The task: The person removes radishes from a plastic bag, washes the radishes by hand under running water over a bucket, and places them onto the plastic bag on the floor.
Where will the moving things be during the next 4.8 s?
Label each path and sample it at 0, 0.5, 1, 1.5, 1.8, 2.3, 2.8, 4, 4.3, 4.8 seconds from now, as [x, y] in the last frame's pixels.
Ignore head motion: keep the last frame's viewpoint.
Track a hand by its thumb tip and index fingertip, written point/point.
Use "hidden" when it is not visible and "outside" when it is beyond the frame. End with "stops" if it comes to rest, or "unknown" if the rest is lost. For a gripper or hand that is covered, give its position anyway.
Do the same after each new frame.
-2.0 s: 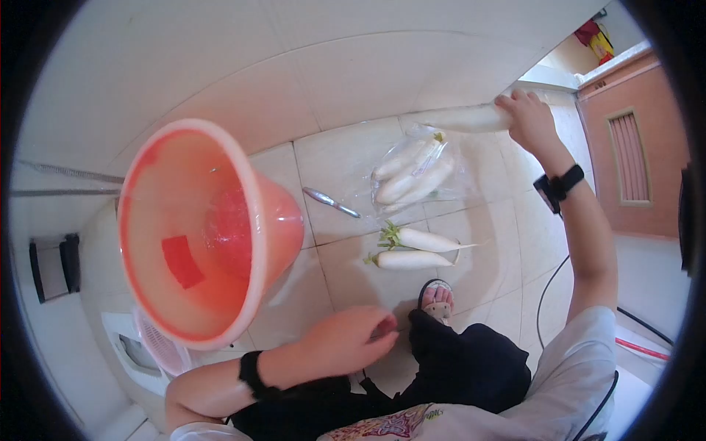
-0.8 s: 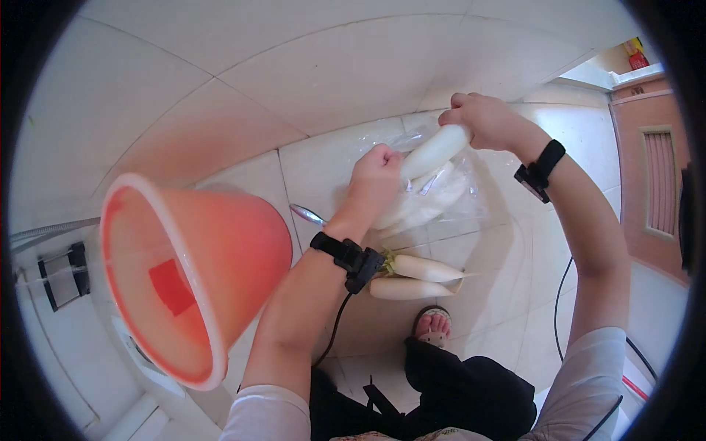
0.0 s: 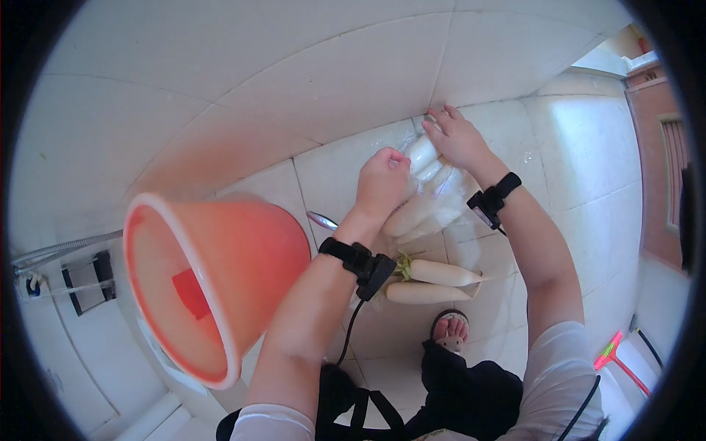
white radish with trimmed top: [419, 153] [413, 144] [426, 129] [434, 151] [430, 154] [437, 170] [467, 193] [446, 170] [448, 173] [460, 180]
clear plastic bag of radishes: [428, 198] [436, 196] [447, 188] [447, 196] [447, 197] [444, 200] [468, 196] [439, 204] stops
left hand: [406, 158]/[403, 162] [404, 233]/[399, 219] [430, 146]/[410, 127] [432, 171]/[420, 145] [433, 175]/[423, 155] [430, 179]/[414, 159] [436, 157]/[428, 156] [439, 152]/[434, 157] [441, 152]/[437, 158] [454, 158]/[451, 161]
right hand: [426, 127]/[435, 114] [473, 157]/[478, 159] [447, 143]/[452, 131] [462, 109]/[462, 109] [474, 141]/[493, 145] [479, 124]/[482, 143] [522, 181]/[528, 186] [461, 220]/[447, 202] [458, 214]/[451, 205] [464, 226]/[463, 219]

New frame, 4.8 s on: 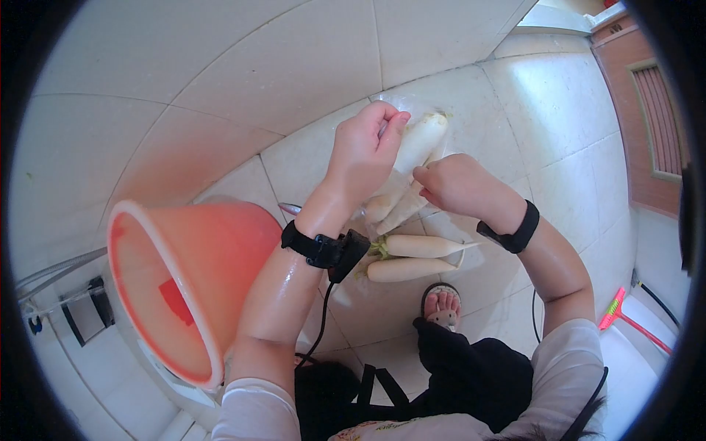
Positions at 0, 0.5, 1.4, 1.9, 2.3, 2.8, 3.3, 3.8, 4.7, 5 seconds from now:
white radish with trimmed top: [417, 144] [415, 129] [391, 131] [392, 139] [387, 152] [387, 152] [387, 152] hidden hidden hidden
clear plastic bag of radishes: [404, 176] [404, 159] [396, 156] [396, 156] [400, 161] [400, 175] stops
white radish with green stalks: [421, 246] [421, 246] [421, 246] [421, 246] [421, 246] [412, 247] [403, 251] [318, 272] [125, 294] [133, 294]
left hand: [402, 119]/[400, 124] [388, 107]/[388, 119] [339, 113]/[340, 121] [358, 154]/[345, 117] [369, 167]/[352, 135] [392, 276]/[379, 237] [282, 423]/[287, 398] [169, 363]/[153, 344] [131, 308]/[119, 300] [118, 308]/[132, 305]
right hand: [429, 191]/[428, 184] [429, 170]/[438, 163] [409, 115]/[408, 81] [428, 126]/[419, 92] [431, 157]/[429, 145] [424, 258]/[425, 236] [415, 268]/[418, 244] [333, 309]/[319, 249] [136, 297]/[120, 279] [147, 283]/[132, 268]

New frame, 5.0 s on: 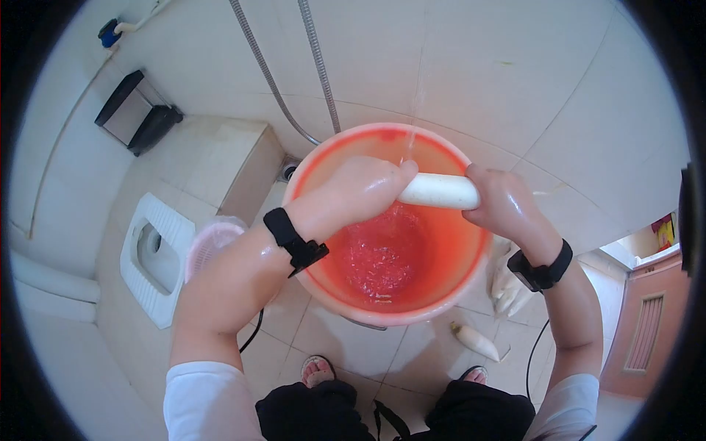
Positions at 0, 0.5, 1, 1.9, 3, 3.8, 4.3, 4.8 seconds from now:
white radish with green stalks: [439, 191] [469, 216] [450, 175] [444, 183] [445, 186] [436, 198] [428, 183] [424, 187]
left hand: [411, 175]/[398, 187] [368, 219]/[378, 205] [416, 145]/[418, 144] [400, 153]/[407, 142] [403, 173]/[423, 153] [418, 194]/[417, 192] [417, 161]/[407, 170] [410, 169]/[401, 176]
right hand: [469, 203]/[473, 186] [500, 213]/[499, 200] [473, 212]/[473, 191] [454, 214]/[467, 191] [458, 216]/[468, 192] [463, 219]/[471, 195] [455, 204]/[464, 190] [455, 207]/[462, 189]

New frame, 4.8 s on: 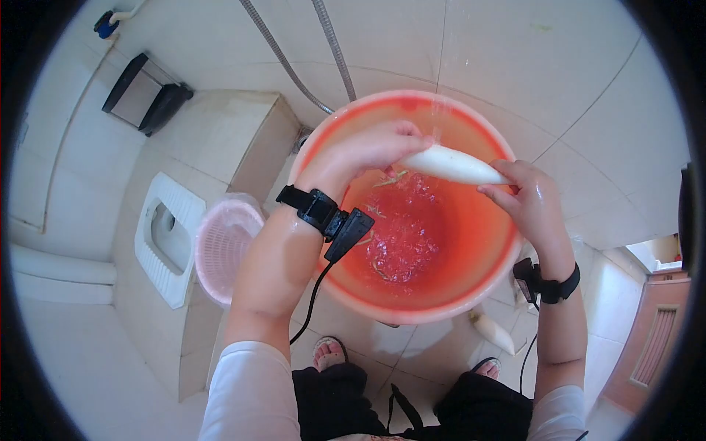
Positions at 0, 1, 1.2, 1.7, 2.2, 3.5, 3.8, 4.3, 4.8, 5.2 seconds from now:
white radish with green stalks: [450, 165] [446, 151] [446, 148] [447, 150] [451, 146] [473, 171] [468, 184] [464, 175] stops
left hand: [434, 143]/[423, 150] [431, 151]/[419, 136] [423, 152]/[421, 124] [423, 153]/[422, 137] [422, 158]/[430, 128] [438, 175]/[453, 148] [453, 169]/[448, 173] [438, 189]/[439, 173] [441, 189]/[442, 168] [436, 195]/[449, 157]
right hand: [485, 190]/[493, 170] [482, 183]/[486, 151] [489, 185]/[492, 158] [495, 182]/[496, 155] [502, 177]/[502, 148] [496, 204]/[511, 170] [494, 201]/[506, 170] [494, 200]/[502, 168] [493, 202]/[500, 170] [490, 205]/[500, 174]

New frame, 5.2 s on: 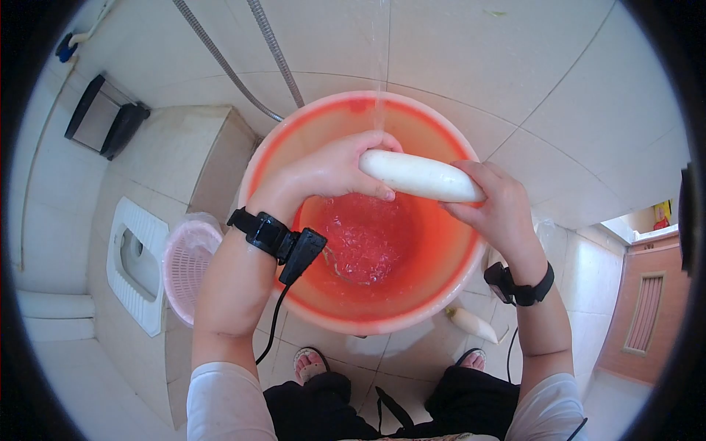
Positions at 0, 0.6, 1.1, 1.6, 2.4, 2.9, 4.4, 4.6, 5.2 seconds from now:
left hand: [390, 198]/[402, 157] [403, 190]/[402, 168] [394, 186]/[396, 144] [389, 188]/[395, 148] [366, 146]/[389, 137] [369, 145]/[387, 134] [366, 152]/[384, 117] stops

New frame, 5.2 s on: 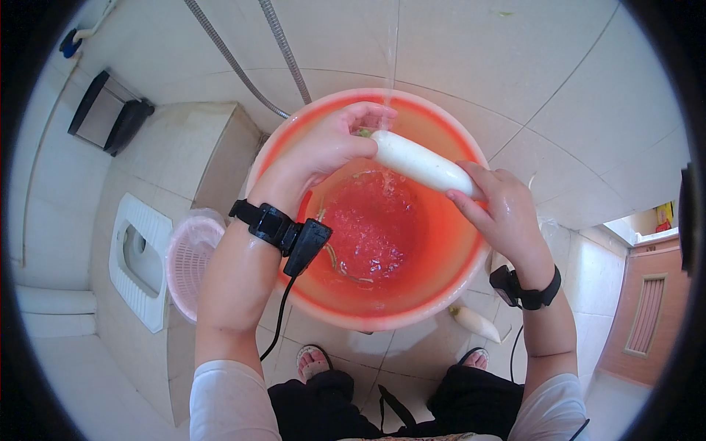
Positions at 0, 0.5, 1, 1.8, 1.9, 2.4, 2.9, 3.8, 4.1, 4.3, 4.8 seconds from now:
white radish with green stalks: [425, 164] [424, 162] [414, 148] [388, 122] [383, 121] [382, 115] [378, 105] [369, 121] [371, 123] [377, 128] [375, 131]
left hand: [372, 151]/[393, 118] [377, 151]/[394, 117] [364, 136]/[381, 104] [341, 98]/[350, 84] [336, 89]/[342, 79] [358, 106]/[346, 82] [350, 137]/[359, 88] [348, 149]/[352, 102] [352, 151]/[360, 103] [356, 150]/[366, 106] [331, 155]/[349, 114]
right hand: [452, 196]/[463, 169] [451, 201]/[465, 165] [447, 183]/[460, 147] [423, 154]/[432, 113] [415, 152]/[425, 111] [414, 148]/[427, 110] [427, 126]/[428, 94] [385, 127]/[401, 121] [387, 132]/[406, 124] [398, 138]/[406, 126] [410, 152]/[403, 121]

